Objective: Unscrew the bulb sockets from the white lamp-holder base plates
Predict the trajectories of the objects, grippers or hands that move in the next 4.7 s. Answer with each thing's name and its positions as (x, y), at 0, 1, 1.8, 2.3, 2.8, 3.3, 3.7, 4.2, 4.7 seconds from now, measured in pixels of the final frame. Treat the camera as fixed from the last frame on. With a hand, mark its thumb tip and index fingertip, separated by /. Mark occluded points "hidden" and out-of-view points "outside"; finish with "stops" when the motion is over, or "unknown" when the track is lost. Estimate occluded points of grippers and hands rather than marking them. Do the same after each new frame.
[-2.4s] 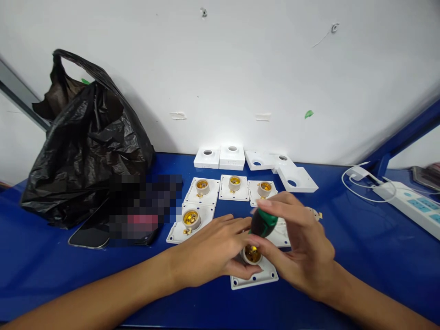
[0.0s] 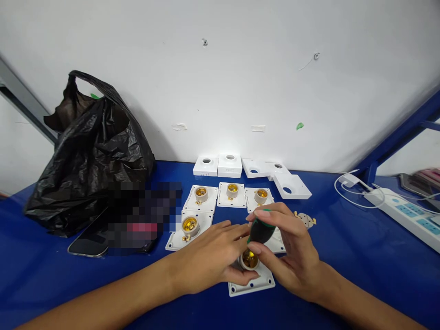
green and black screwdriver: (261, 229) (255, 232) (253, 220) (257, 219) (258, 226) (260, 228) (262, 223) stops
left hand: (256, 278)/(255, 260) (255, 278)/(256, 258) (258, 282)/(261, 248) (260, 280)/(252, 255) (263, 281)/(260, 248) (260, 283)/(265, 242) (260, 284)/(257, 250) (260, 284)/(260, 246) (259, 287)/(259, 250)
right hand: (252, 249)/(259, 215) (256, 253)/(253, 217) (256, 236)/(251, 196) (259, 228)/(252, 193) (260, 234)/(252, 203) (260, 237)/(253, 207) (259, 231)/(257, 201) (266, 230)/(255, 205) (272, 235)/(259, 207)

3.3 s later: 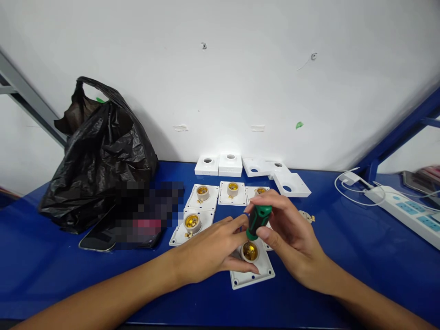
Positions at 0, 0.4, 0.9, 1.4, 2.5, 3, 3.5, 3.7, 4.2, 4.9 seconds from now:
green and black screwdriver: (257, 223) (260, 218) (259, 220) (261, 220) (260, 220) (257, 219) (267, 223) (267, 219) (268, 221) (266, 226)
left hand: (259, 276)/(265, 238) (259, 278)/(256, 246) (259, 278)/(260, 242) (258, 280)/(258, 246) (257, 278)/(253, 248) (258, 278)/(261, 241) (259, 276)/(251, 246) (258, 278)/(249, 246) (259, 278)/(253, 246) (258, 277)/(249, 249)
right hand: (258, 232)/(250, 203) (257, 226)/(254, 198) (263, 225)/(252, 201) (268, 229)/(257, 203) (260, 226)/(256, 202) (262, 229)/(253, 196) (258, 234)/(261, 202) (259, 227)/(260, 197) (255, 227)/(263, 199) (253, 237)/(257, 209)

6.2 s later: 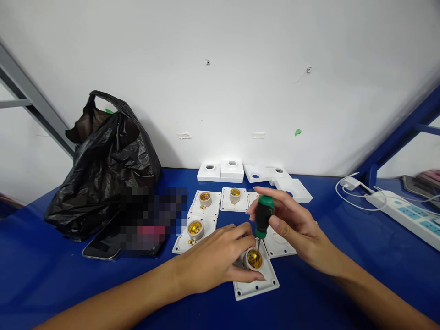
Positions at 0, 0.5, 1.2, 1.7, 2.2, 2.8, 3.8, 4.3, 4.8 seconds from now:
green and black screwdriver: (263, 218) (263, 223) (269, 218) (268, 211) (287, 183) (292, 181) (318, 168) (316, 170) (314, 170)
ceramic and brass bulb socket: (253, 260) (252, 259) (247, 257) (247, 255) (246, 235) (253, 219) (316, 250) (315, 240) (314, 238)
left hand: (263, 286)/(254, 257) (260, 282)/(256, 254) (251, 277)/(247, 252) (251, 275)/(245, 252) (250, 246)/(249, 232) (255, 226)/(259, 216) (324, 263)/(333, 257) (314, 265)/(330, 245) (309, 262)/(328, 244)
right hand: (266, 223)/(254, 196) (267, 227)/(253, 203) (265, 219)/(259, 198) (268, 212)/(262, 192) (295, 169)/(294, 163) (298, 169)/(299, 164) (326, 157)/(328, 151) (322, 159)/(326, 152) (320, 160)/(325, 153)

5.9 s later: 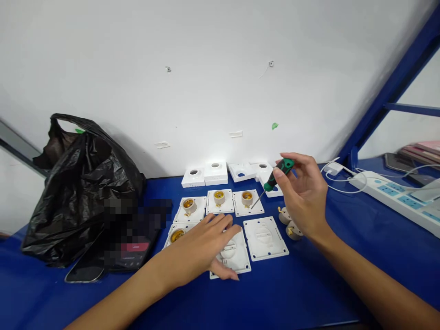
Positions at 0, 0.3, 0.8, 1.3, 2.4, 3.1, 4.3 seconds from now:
green and black screwdriver: (274, 179) (265, 185) (263, 189) (265, 187) (274, 182) (265, 186) (252, 200)
white square base plate: (232, 253) (230, 243) (222, 242) stops
ceramic and brass bulb socket: (247, 199) (247, 199) (247, 199) (247, 199) (246, 196) (266, 282) (242, 264)
white square base plate: (248, 204) (248, 204) (248, 204) (248, 204) (249, 204) (276, 290) (254, 271)
left hand: (237, 281)/(239, 235) (240, 264)/(240, 227) (251, 264)/(249, 254) (249, 264)/(243, 256) (254, 203)/(253, 191) (273, 293)/(277, 273) (250, 267)/(253, 247)
right hand: (276, 169)/(280, 157) (264, 179)/(265, 167) (263, 180)/(262, 170) (267, 176)/(268, 167) (274, 168)/(273, 161) (263, 174)/(264, 167) (253, 190)/(245, 178)

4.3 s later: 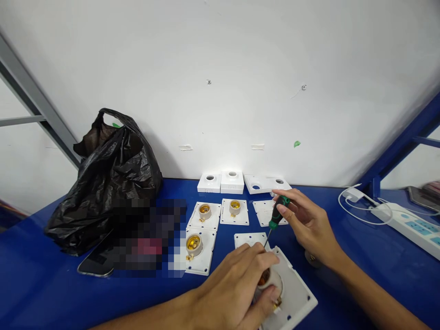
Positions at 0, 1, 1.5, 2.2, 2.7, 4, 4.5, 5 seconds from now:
green and black screwdriver: (277, 215) (292, 194) (285, 198) (275, 236) (260, 240) (264, 233) (262, 228) (261, 229)
ceramic and brass bulb socket: (269, 284) (249, 252) (248, 256) (250, 260) (249, 260) (250, 261) (250, 260) (248, 265)
white square base plate: (282, 295) (251, 263) (252, 263) (254, 270) (254, 271) (256, 270) (256, 270) (250, 271)
left hand: (277, 289)/(280, 267) (250, 262)/(259, 247) (256, 285)/(255, 242) (253, 272)/(251, 256) (255, 270)/(254, 254) (256, 273)/(252, 259) (256, 272)/(251, 260) (249, 275)/(252, 264)
right hand: (279, 205)/(272, 192) (293, 190)/(294, 185) (291, 192)/(296, 185) (274, 236)/(271, 212) (249, 240)/(244, 225) (265, 237)/(266, 216) (267, 234)/(264, 212) (265, 239)/(261, 212)

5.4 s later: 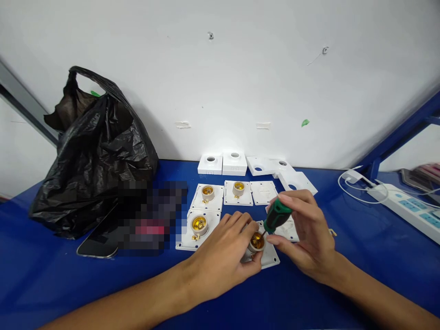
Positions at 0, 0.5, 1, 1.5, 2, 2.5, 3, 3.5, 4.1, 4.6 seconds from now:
green and black screwdriver: (276, 216) (277, 213) (283, 219) (281, 213) (278, 217) (284, 220) (283, 219) (280, 222) (275, 214) (275, 230)
ceramic and brass bulb socket: (256, 243) (257, 244) (256, 243) (258, 247) (260, 251) stops
left hand: (255, 251)/(257, 245) (256, 252)/(258, 245) (256, 252)/(260, 242) (258, 256)/(261, 246) (260, 260)/(264, 248) (257, 260)/(263, 251) (258, 260)/(262, 250) (257, 259)/(261, 252) (257, 258)/(262, 250) (258, 259)/(266, 248)
right hand: (270, 232)/(281, 200) (276, 228)/(285, 198) (274, 225)/(290, 202) (279, 224)/(288, 197) (275, 229)/(285, 202) (275, 231)/(293, 207) (274, 230)/(285, 202) (272, 237)/(281, 206) (275, 222)/(275, 198) (278, 249)/(274, 217)

